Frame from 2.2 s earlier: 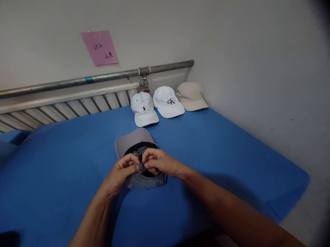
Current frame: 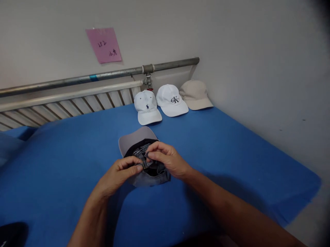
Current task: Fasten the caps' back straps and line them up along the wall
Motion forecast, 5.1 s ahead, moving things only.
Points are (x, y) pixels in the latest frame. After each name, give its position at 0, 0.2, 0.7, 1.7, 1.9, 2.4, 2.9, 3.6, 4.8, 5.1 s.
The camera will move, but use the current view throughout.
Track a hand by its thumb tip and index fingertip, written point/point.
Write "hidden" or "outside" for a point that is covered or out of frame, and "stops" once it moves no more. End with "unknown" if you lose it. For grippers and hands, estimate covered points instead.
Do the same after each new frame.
right hand: (148, 154)/(148, 153) (147, 157)/(147, 155) (149, 155)/(149, 154) (149, 165)/(147, 165) (147, 165)/(148, 164) (147, 176)/(140, 160) (148, 165)/(144, 162) (151, 163)/(149, 163) (144, 167)/(141, 162) (145, 168)/(140, 163)

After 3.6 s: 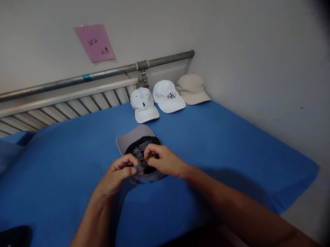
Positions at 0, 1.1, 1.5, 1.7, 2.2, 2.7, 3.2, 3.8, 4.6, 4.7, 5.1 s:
gray baseball cap: (141, 153) (138, 152) (139, 152) (139, 152) (139, 152) (139, 153) (140, 155) (139, 154) (141, 159) (143, 160) (150, 187)
left hand: (137, 168)/(137, 168) (137, 162)/(137, 162) (139, 162)/(138, 163) (139, 162)/(139, 163) (136, 163)/(135, 166) (130, 164)/(128, 166) (133, 170)/(137, 164) (137, 161)/(135, 168) (125, 166)/(126, 169) (126, 169)/(127, 172) (156, 213)/(170, 191)
right hand: (149, 161)/(146, 161) (142, 165)/(138, 160) (142, 166)/(137, 162) (142, 166)/(136, 161) (142, 165)/(137, 160) (144, 166)/(138, 161) (152, 160)/(146, 157) (154, 151)/(154, 150) (163, 146)/(163, 140) (165, 145)/(164, 139) (170, 149)/(167, 142)

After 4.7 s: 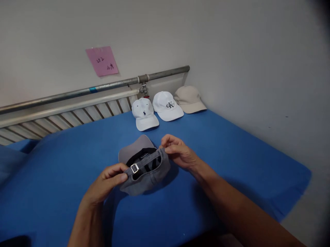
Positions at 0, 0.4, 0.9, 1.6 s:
gray baseball cap: (144, 165) (151, 189) (124, 166) (141, 162)
left hand: (128, 174)/(129, 177) (156, 214)/(169, 194) (89, 133)/(93, 127) (113, 150)/(116, 147)
right hand: (164, 151)/(164, 145) (168, 155)/(166, 148) (157, 154)/(147, 152) (159, 151)/(156, 147)

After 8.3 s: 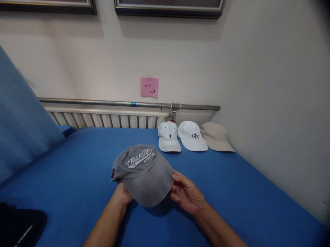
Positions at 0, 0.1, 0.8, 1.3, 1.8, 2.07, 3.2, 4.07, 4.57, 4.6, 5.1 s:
gray baseball cap: (143, 173) (144, 162) (147, 135) stops
dark navy baseball cap: (15, 227) (15, 227) (15, 227) (15, 227) (15, 227) (15, 227) (165, 235) outside outside outside outside
left hand: (142, 168)/(148, 170) (148, 174)/(153, 177) (162, 188)/(164, 191) (164, 187)/(165, 190) (137, 187)/(136, 185) (51, 224)/(55, 221) (115, 220)/(118, 219) outside outside outside (175, 221)/(173, 215)
right hand: (170, 174)/(171, 174) (167, 164)/(169, 164) (150, 143)/(154, 144) (151, 154)/(152, 153) (163, 180)/(165, 175) (164, 185)/(166, 179) (200, 200)/(195, 205) outside/(234, 234) outside/(210, 246) outside/(208, 244) (224, 209)/(215, 208)

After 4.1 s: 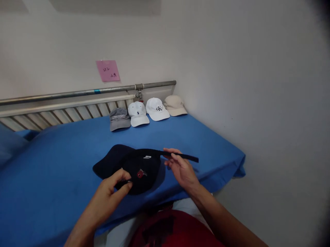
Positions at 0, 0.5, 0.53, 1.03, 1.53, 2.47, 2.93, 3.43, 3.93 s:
dark navy baseball cap: (131, 168) (132, 172) (131, 172) (131, 166) (132, 159) (133, 150) (132, 153) (131, 155) (131, 152)
left hand: (130, 181)/(130, 184) (135, 186)/(139, 185) (135, 185)/(139, 186) (132, 152)/(133, 153) (159, 158)/(162, 159) (128, 145)/(130, 144) (130, 142)/(128, 143) (133, 142)/(129, 146) (129, 145)/(131, 146)
right hand: (171, 154)/(168, 150) (164, 159)/(161, 163) (164, 160)/(160, 163) (161, 139)/(157, 141) (145, 151)/(144, 150) (144, 130)/(143, 132) (135, 141)/(135, 144) (135, 142)/(136, 143) (141, 130)/(135, 132)

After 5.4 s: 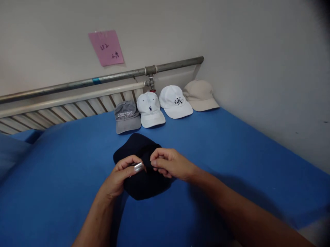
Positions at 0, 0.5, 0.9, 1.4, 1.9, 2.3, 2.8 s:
left hand: (140, 166)/(142, 167) (138, 164)/(139, 168) (141, 165)/(141, 169) (144, 167)/(143, 170) (146, 171)/(143, 172) (140, 171)/(138, 169) (146, 171)/(141, 175)
right hand: (152, 163)/(153, 163) (150, 164)/(151, 163) (150, 166)/(151, 165) (149, 165)/(149, 163) (152, 168)/(149, 163) (154, 173)/(148, 165) (153, 175)/(148, 170)

